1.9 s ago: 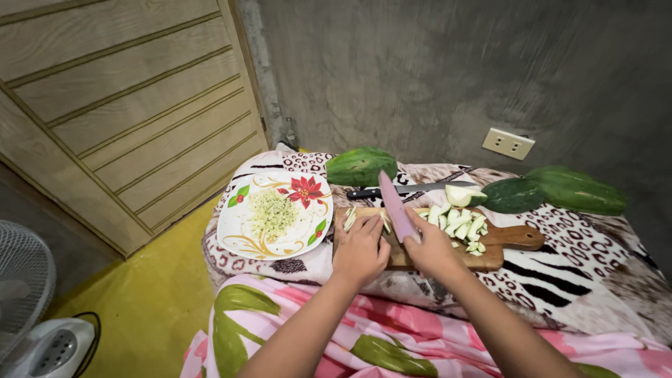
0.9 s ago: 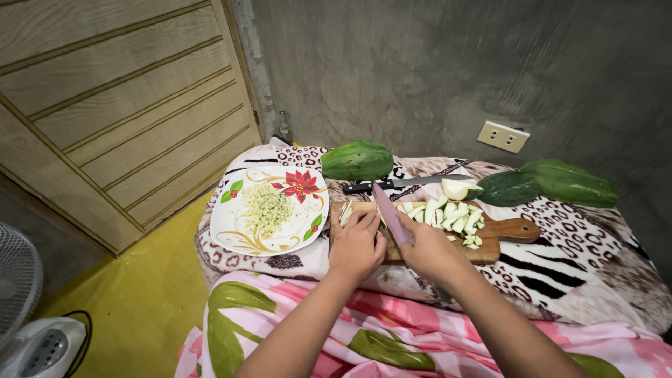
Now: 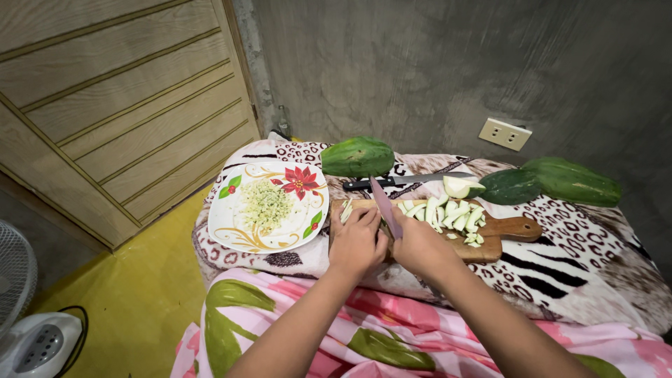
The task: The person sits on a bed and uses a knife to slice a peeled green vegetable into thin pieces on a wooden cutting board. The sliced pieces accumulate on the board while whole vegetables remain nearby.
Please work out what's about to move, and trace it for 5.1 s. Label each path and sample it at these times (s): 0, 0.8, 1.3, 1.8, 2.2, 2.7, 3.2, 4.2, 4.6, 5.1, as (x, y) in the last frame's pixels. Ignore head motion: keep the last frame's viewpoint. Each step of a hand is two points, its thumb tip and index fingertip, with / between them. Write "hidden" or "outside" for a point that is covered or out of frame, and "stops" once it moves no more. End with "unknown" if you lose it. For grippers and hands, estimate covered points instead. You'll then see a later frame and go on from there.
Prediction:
pink kitchen knife: (388, 214) (384, 212) (390, 216) (399, 209) (404, 191) (429, 185) stops
thin green papaya strip: hidden hidden hidden (382, 217) (382, 217) (382, 217) (382, 217) (382, 217) (382, 217) (371, 208)
left hand: (382, 234)/(378, 215) (382, 233)/(379, 216) (382, 237)/(380, 214) (375, 226)/(374, 212) (373, 182)/(387, 180) (387, 197)/(385, 192) (395, 218)/(387, 210) (348, 198)/(341, 198) (372, 208)/(367, 199) (367, 206)/(364, 202)
right hand: (403, 242)/(397, 208) (396, 238)/(392, 204) (400, 239)/(397, 208) (409, 240)/(407, 204) (418, 226)/(411, 190) (431, 215)/(440, 182) stops

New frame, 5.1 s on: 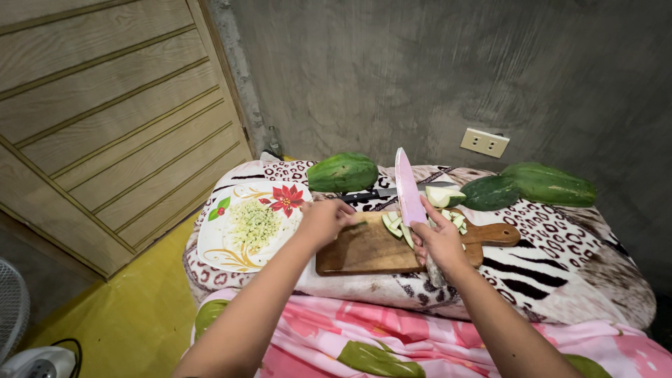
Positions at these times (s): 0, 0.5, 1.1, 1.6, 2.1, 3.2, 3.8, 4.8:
pink kitchen knife: (411, 197) (410, 198) (410, 198) (409, 197) (385, 225) (384, 231) (379, 230) (373, 217)
thin green papaya strip: (355, 223) (328, 223) (327, 226) hidden hidden hidden hidden hidden
small green papaya wedge: (391, 225) (391, 225) (394, 228) (380, 238) (369, 234) stops
left hand: (351, 220)/(348, 217) (326, 215)/(319, 213) (386, 238)/(390, 223) (382, 249)/(375, 236) (375, 245)/(364, 227) (375, 246)/(370, 232) (371, 249)/(367, 229) (367, 247)/(367, 231)
right hand: (412, 228)/(419, 196) (412, 227)/(420, 196) (412, 228)/(420, 198) (412, 228)/(420, 196) (397, 246)/(402, 243) (396, 252)/(403, 255) (390, 257)/(398, 258) (384, 239)/(381, 234)

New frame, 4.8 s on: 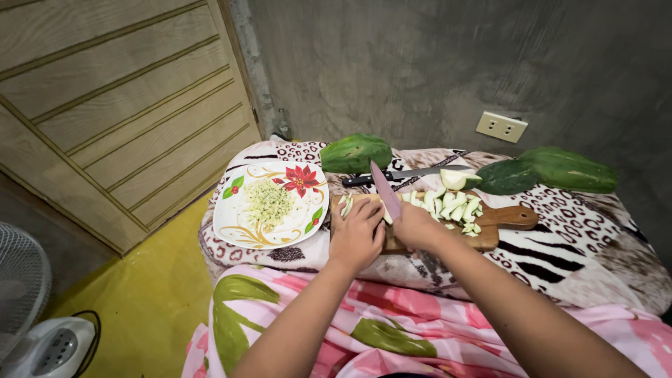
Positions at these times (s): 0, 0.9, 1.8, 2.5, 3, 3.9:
pink kitchen knife: (388, 196) (396, 207) (397, 208) (394, 210) (395, 207) (389, 197)
right hand: (399, 218)/(396, 214) (412, 230)/(414, 232) (412, 233)/(416, 234) (411, 237)/(417, 242) (408, 240)/(414, 240) (396, 219)/(397, 217)

